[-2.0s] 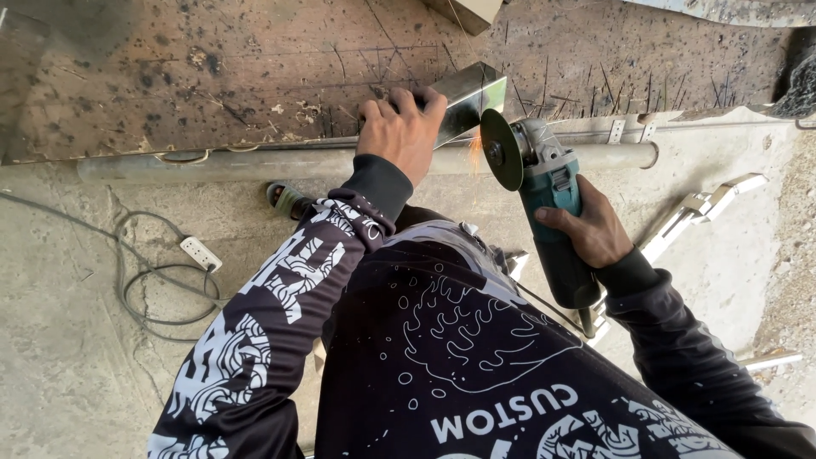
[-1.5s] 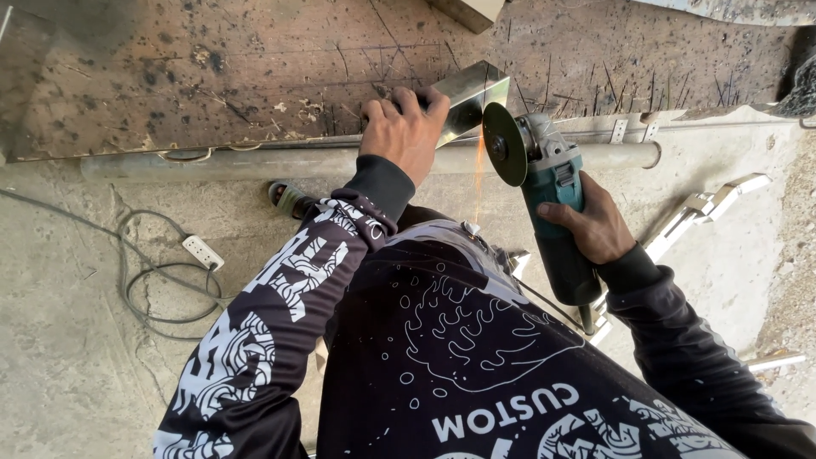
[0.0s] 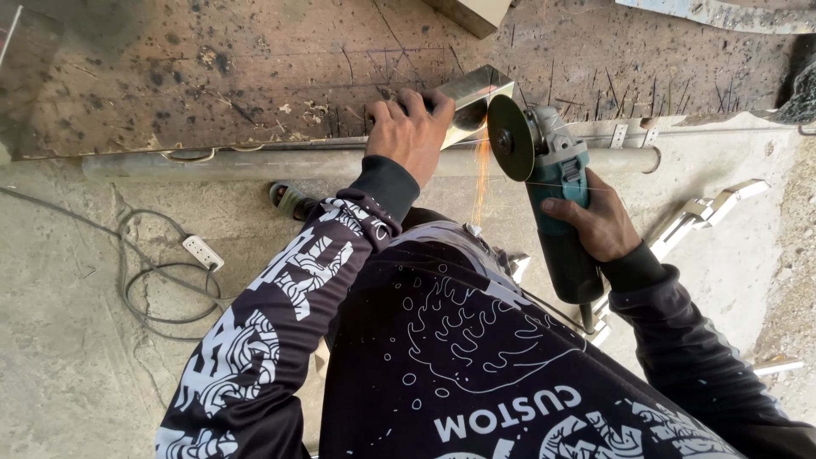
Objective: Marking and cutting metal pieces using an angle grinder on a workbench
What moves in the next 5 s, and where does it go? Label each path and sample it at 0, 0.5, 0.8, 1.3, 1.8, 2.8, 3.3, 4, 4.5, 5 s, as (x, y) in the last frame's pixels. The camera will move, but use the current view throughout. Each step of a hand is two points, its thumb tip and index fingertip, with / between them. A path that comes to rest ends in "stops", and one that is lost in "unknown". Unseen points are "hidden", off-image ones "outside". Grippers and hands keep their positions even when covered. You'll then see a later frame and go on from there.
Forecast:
teal angle grinder: (557, 196) (560, 183) (561, 181) (560, 191) (555, 201) (563, 192) (562, 194) (571, 189) (565, 191) (569, 183)
square steel tube with angled end: (463, 105) (460, 105) (460, 106) (462, 105) (460, 102) (472, 98) (472, 95) (458, 85) (468, 88) (476, 94)
left hand: (421, 118)/(429, 98) (422, 117)/(426, 99) (419, 120)/(427, 99) (420, 119)/(429, 99) (418, 118)/(428, 99) (438, 115)/(438, 94) (437, 112)/(437, 90) (426, 117)/(423, 78) (433, 112)/(434, 84) (448, 116)/(440, 90)
right hand: (546, 205)/(549, 183) (550, 192)/(553, 174) (550, 188)/(554, 167) (548, 198)/(549, 179) (542, 207)/(549, 191) (551, 199)/(558, 180) (548, 201)/(554, 182) (559, 200)/(566, 180) (551, 198)/(559, 177) (556, 191)/(564, 171)

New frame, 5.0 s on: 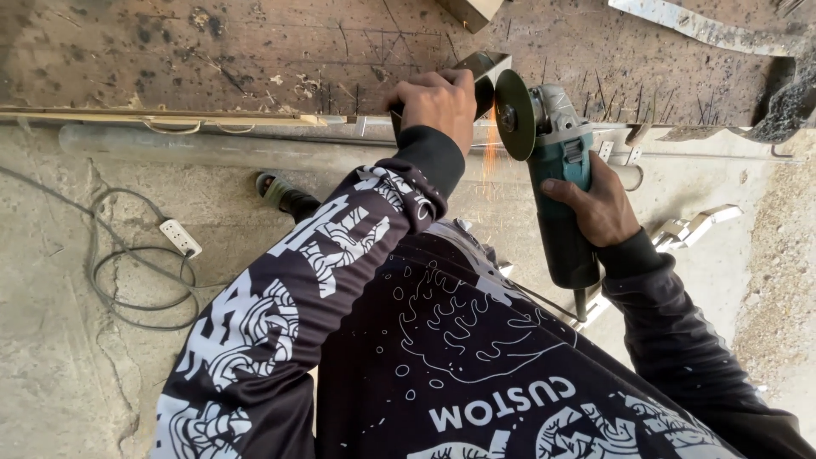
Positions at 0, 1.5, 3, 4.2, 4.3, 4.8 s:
teal angle grinder: (560, 179) (565, 165) (565, 172) (606, 147) (619, 149) (568, 193)
right hand: (547, 184)/(555, 167) (551, 173)/(558, 153) (553, 178)/(559, 164) (589, 175)/(590, 148) (605, 179)/(599, 151) (542, 197)/(556, 184)

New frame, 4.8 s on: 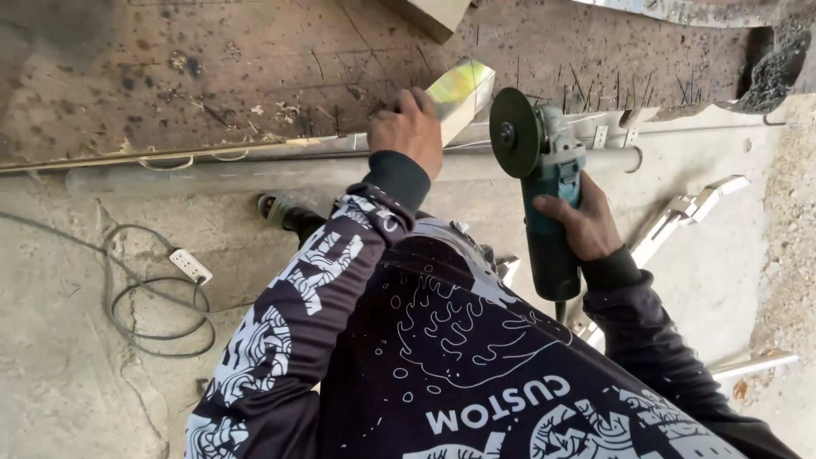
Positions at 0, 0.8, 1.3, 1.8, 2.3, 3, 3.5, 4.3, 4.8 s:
teal angle grinder: (551, 191) (545, 184) (546, 176) (543, 179) (567, 190) (546, 172) (547, 155) (551, 135) (552, 138)
square steel tube with angled end: (453, 102) (458, 97) (456, 95) (455, 94) (477, 94) (474, 94) stops
left hand: (422, 123)/(412, 93) (436, 123)/(423, 96) (438, 123)/(421, 97) (437, 121)/(421, 97) (455, 123)/(446, 89) (462, 142)/(442, 88) stops
right hand: (524, 199)/(538, 183) (519, 186)/(547, 179) (512, 180)/(540, 171) (516, 184)/(543, 178) (546, 193)/(557, 182) (521, 160)/(541, 174) (516, 145)/(538, 159) (520, 126)/(540, 138) (518, 133)/(542, 146)

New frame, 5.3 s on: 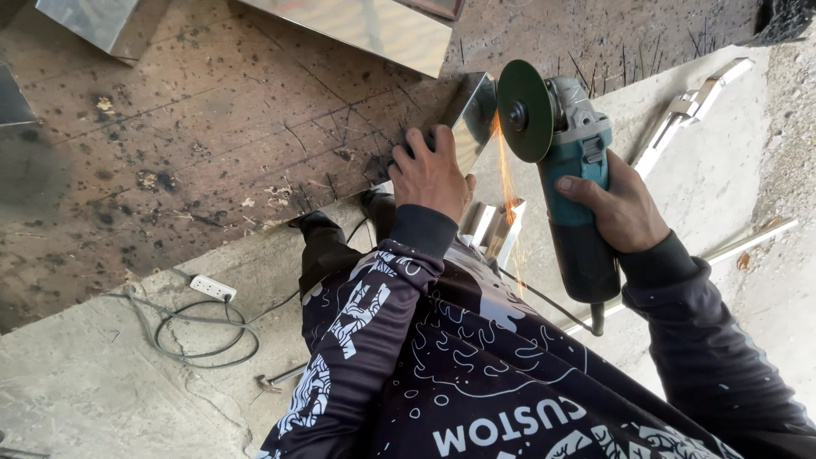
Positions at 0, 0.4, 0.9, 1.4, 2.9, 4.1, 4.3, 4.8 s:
teal angle grinder: (574, 181) (572, 172) (573, 183) (571, 170) (569, 170) (564, 178) (563, 180) (578, 157)
right hand: (546, 178)/(564, 178) (561, 172)/(563, 161) (563, 184)/(568, 175) (561, 167)/(564, 160) (540, 169)/(560, 165) (538, 176)/(561, 172) (533, 178)/(557, 175) (553, 159)/(565, 157)

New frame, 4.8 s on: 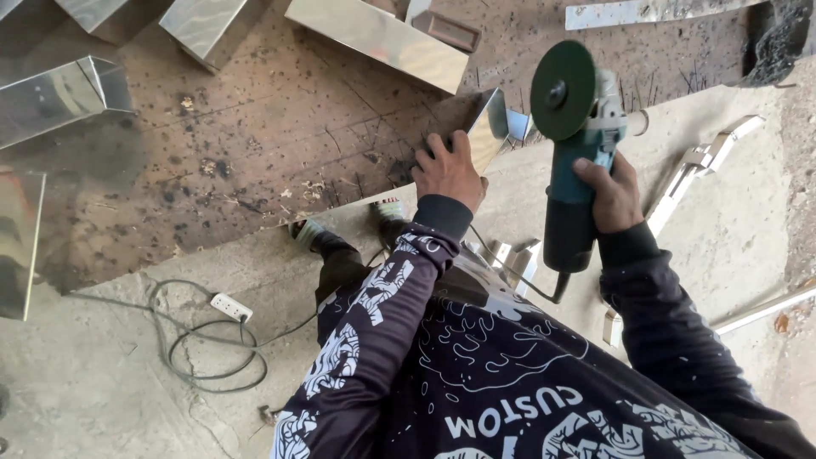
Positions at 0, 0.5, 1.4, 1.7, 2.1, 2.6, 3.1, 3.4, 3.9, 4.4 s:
teal angle grinder: (579, 158) (597, 224) (489, 264) (508, 268) (527, 224) (503, 209) (541, 278) (520, 261) (513, 233) (526, 272)
square steel tube with angled end: (479, 135) (427, 164) (424, 167) (425, 161) (409, 181) (403, 184) (415, 176) (412, 172) (409, 167) (412, 161)
left hand: (481, 182)/(457, 143) (404, 182)/(413, 141) (419, 211)/(409, 151) (415, 189)/(406, 130) (404, 187)/(398, 159) (407, 189)/(399, 160) (418, 190)/(412, 140) (402, 196)/(409, 140) (402, 193)/(409, 133) (405, 193)/(393, 135)
right hand: (556, 157)/(568, 160) (598, 239)/(580, 215) (474, 304)/(519, 261) (485, 305)/(529, 269) (514, 272)/(560, 227) (511, 257)/(542, 207) (533, 289)/(536, 260) (521, 268)/(507, 243) (511, 243)/(497, 219) (529, 278)/(513, 258)

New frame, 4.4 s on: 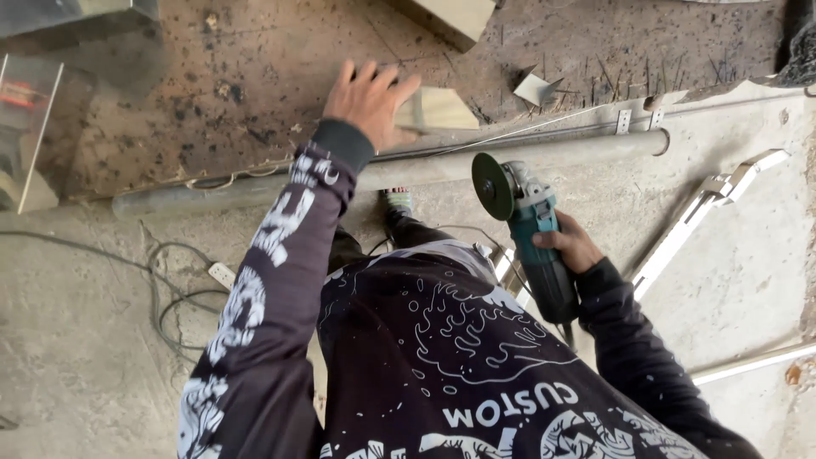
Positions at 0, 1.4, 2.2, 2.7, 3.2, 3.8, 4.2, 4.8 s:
teal angle grinder: (533, 235) (519, 205) (518, 209) (514, 208) (500, 181) (530, 207) (504, 159) (490, 182)
square steel tube with angled end: (428, 108) (423, 120) (419, 117) (435, 127) (444, 135) (406, 125) (403, 127) (411, 137)
left hand: (418, 142)/(412, 80) (406, 152)/(404, 93) (405, 149)/(402, 89) (419, 169)/(415, 111) (438, 183)/(419, 128) (385, 156)/(393, 101) (373, 157)/(388, 99) (386, 173)/(390, 119)
right hand: (536, 238)/(521, 222) (515, 213)/(511, 193) (515, 215)/(505, 197) (496, 213)/(502, 196) (477, 194)/(484, 178) (514, 229)/(538, 194) (495, 203)/(529, 153) (477, 233)/(521, 179)

